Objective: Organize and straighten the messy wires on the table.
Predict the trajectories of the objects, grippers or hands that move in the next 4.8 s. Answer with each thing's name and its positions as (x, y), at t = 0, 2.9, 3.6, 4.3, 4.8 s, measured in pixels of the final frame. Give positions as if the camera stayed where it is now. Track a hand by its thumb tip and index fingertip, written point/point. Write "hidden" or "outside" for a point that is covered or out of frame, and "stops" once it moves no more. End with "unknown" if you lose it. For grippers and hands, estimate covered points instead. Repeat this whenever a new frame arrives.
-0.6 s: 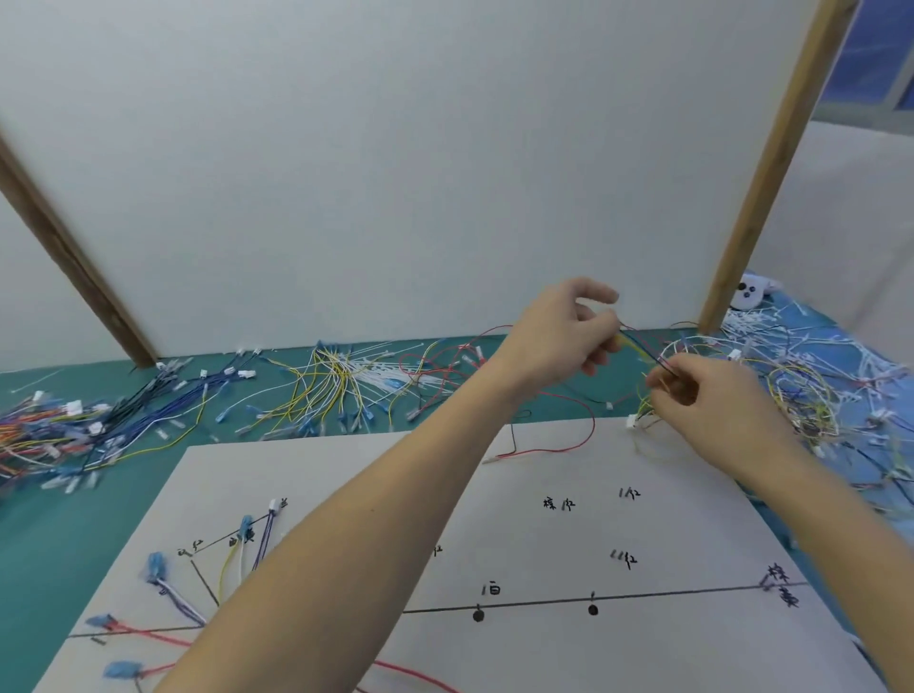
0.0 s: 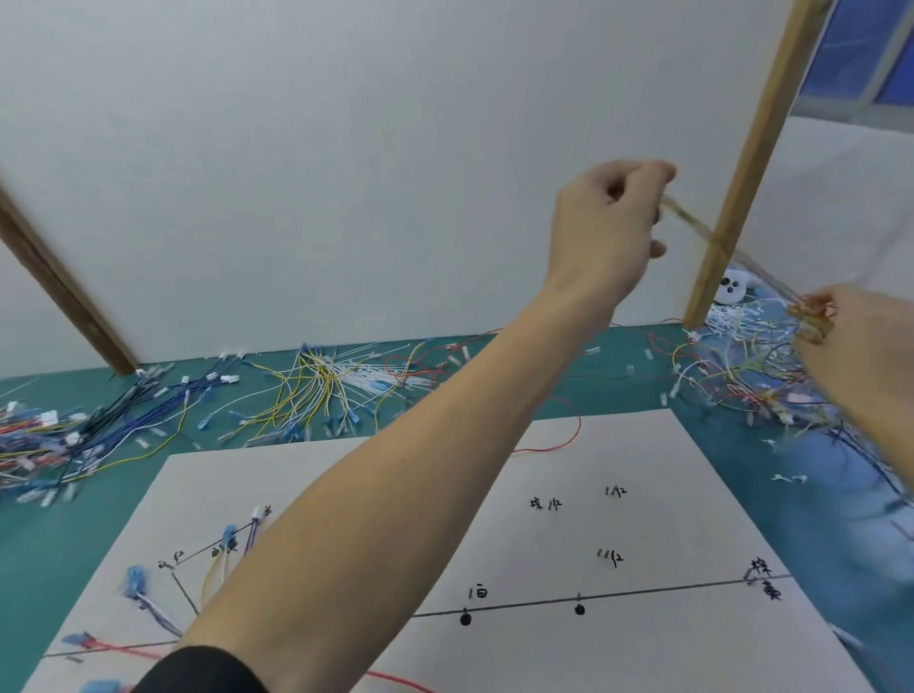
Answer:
multicolored wire harness with white connector: (714, 240) (669, 391) (654, 368) (549, 347) (463, 351)
tangled bundle of yellow and mixed wires: (764, 379) (705, 414) (705, 399) (724, 398) (728, 403)
right hand: (808, 347)/(816, 314) (705, 366)/(696, 385) (724, 397)/(715, 399) (741, 414)/(762, 411) (796, 400)/(781, 404)

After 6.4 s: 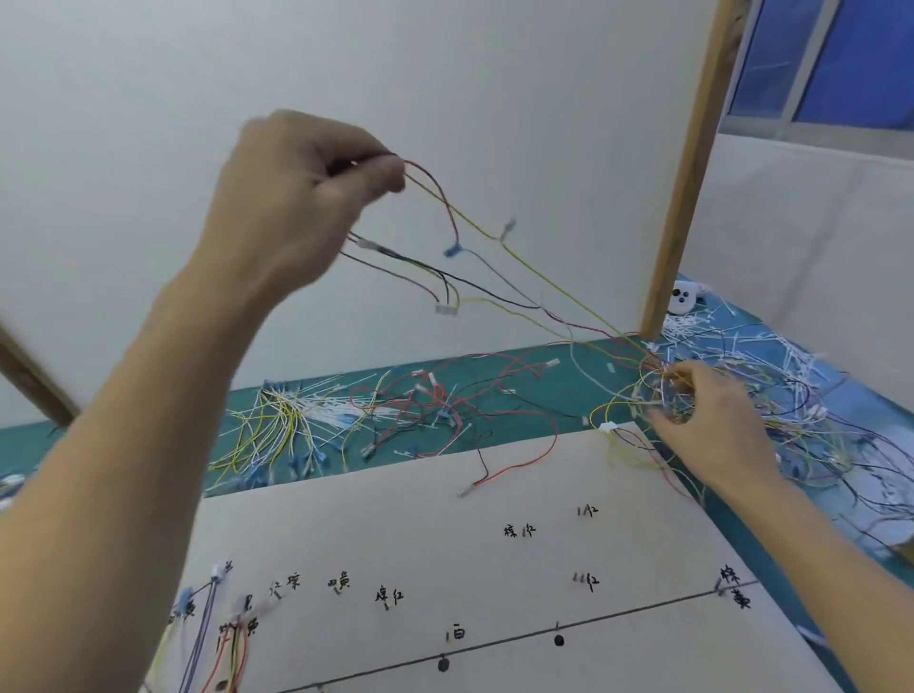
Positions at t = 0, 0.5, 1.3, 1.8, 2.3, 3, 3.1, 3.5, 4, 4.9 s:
multicolored wire harness with white connector: (446, 293) (301, 338) (257, 402) (350, 495) (549, 506) (458, 461) (446, 470) (463, 491) (463, 493) (512, 530)
tangled bundle of yellow and mixed wires: (700, 393) (678, 395) (675, 399) (674, 407) (696, 418) (675, 413) (672, 409) (671, 411) (676, 406) (693, 394)
left hand: (399, 160)/(400, 177) (198, 133)/(224, 148) (204, 249)/(208, 259) (382, 430)/(319, 465) (629, 396)/(619, 389) (498, 247)/(498, 274) (483, 285)/(475, 318) (669, 494)/(637, 465) (626, 495)/(610, 491) (585, 401)/(600, 381)
right hand: (650, 414)/(666, 380) (669, 413)/(683, 374) (682, 420)/(693, 399) (685, 431)/(677, 411) (695, 411)/(677, 381) (706, 400)/(694, 408) (699, 404)/(698, 400) (678, 402)/(679, 405) (680, 430)/(675, 424) (714, 364)/(696, 374)

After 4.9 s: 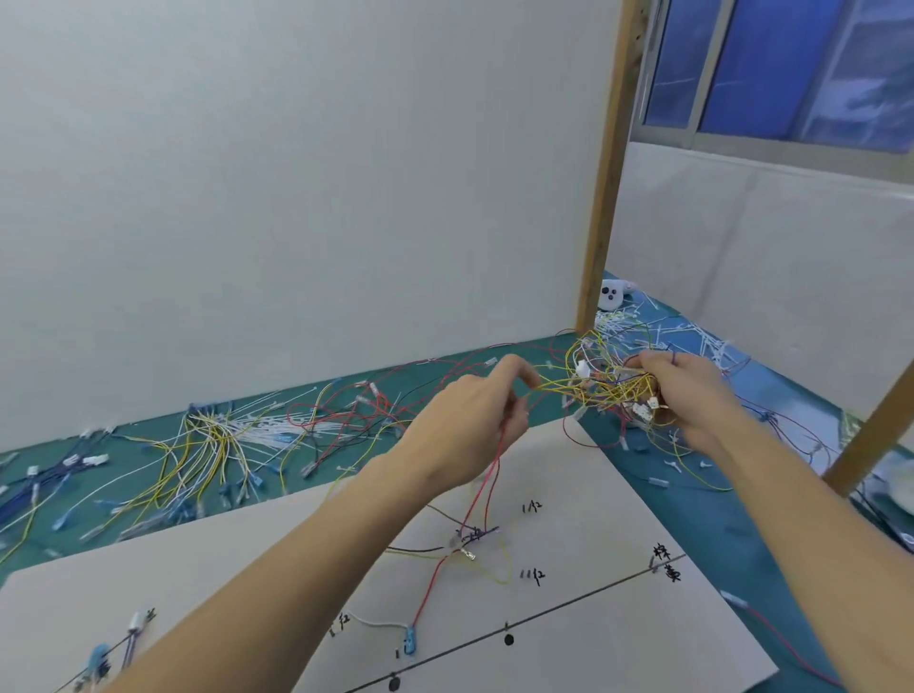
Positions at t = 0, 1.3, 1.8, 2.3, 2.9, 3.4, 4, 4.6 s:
multicolored wire harness with white connector: (457, 536) (399, 564) (389, 569) hidden hidden hidden hidden hidden
tangled bundle of yellow and mixed wires: (621, 386) (626, 371) (630, 366) (607, 392) stops
left hand: (520, 401)/(533, 380) (497, 462)/(481, 470) (455, 424)/(441, 436) unknown
right hand: (638, 356)/(623, 366) (559, 436)/(556, 432) (619, 391)/(624, 403) unknown

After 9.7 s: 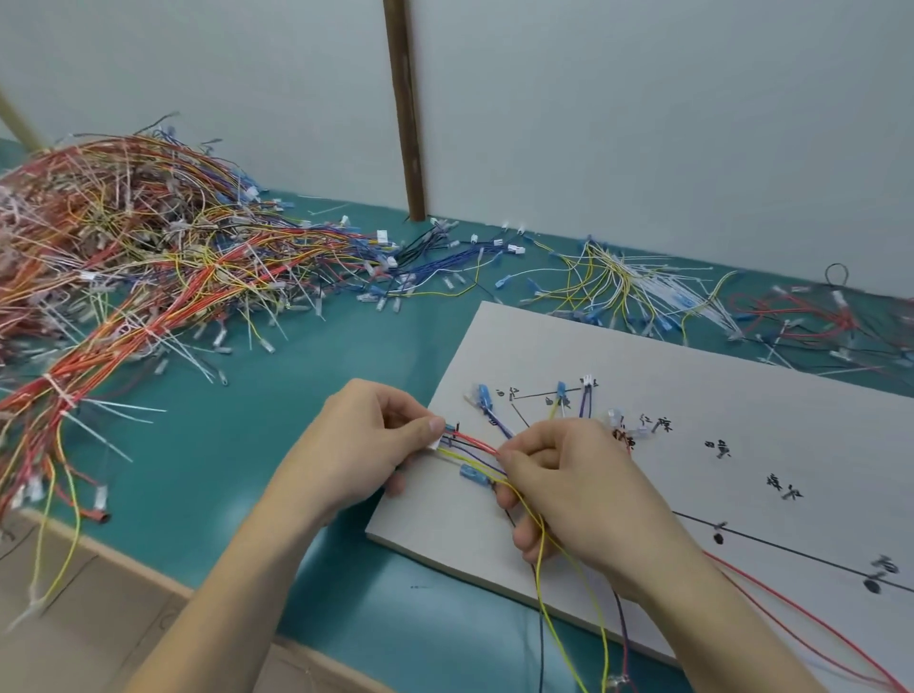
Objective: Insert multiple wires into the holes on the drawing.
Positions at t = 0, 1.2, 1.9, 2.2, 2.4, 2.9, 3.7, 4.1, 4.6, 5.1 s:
multicolored wire harness with white connector: (521, 500) (538, 536) (577, 572) (576, 562) (586, 563) (585, 564) (582, 558) (576, 558) (578, 556) (583, 563)
left hand: (441, 418)/(436, 434) (444, 426)/(442, 427) (446, 446)/(452, 448) (562, 446)/(585, 440) (622, 488)/(633, 494) (628, 492)/(630, 497) (630, 492)/(638, 492) (635, 497)/(629, 460) (637, 494)/(654, 482) (630, 495)/(666, 495)
right hand: (509, 456)/(498, 470) (831, 487)/(845, 607) outside/(900, 579) (891, 572)/(868, 597) (913, 619)/(876, 639) (837, 543)/(839, 575) (836, 498)/(874, 539) (681, 374)/(685, 393) (752, 394)/(756, 419) (837, 562)/(888, 621)

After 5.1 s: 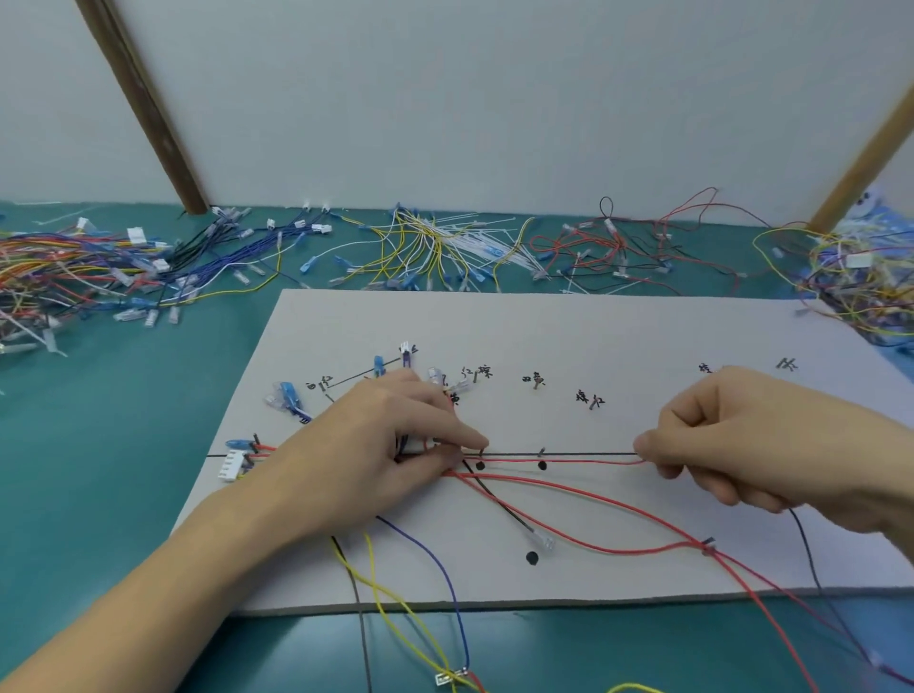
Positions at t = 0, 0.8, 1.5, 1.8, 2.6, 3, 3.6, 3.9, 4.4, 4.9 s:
multicolored wire harness with white connector: (421, 540) (427, 543) (427, 549) (426, 550) (427, 548) (426, 546) (428, 547) (432, 547) (452, 532) (459, 527)
left hand: (456, 452)/(488, 440) (458, 455)/(489, 450) (455, 453)/(488, 450) (454, 455)/(490, 451) (454, 451)/(488, 451) (456, 455)/(491, 452) (457, 455)/(489, 452) (457, 453)/(491, 450) (455, 450)/(488, 447) (452, 450)/(465, 428)
right hand: (632, 451)/(673, 488) (611, 415)/(640, 431) (606, 390)/(626, 417) (589, 387)/(606, 407) (613, 471)/(611, 493) (569, 483)/(555, 503) (522, 410)/(525, 419) (518, 416)/(532, 417) (507, 347)/(497, 356) (479, 362)/(473, 367)

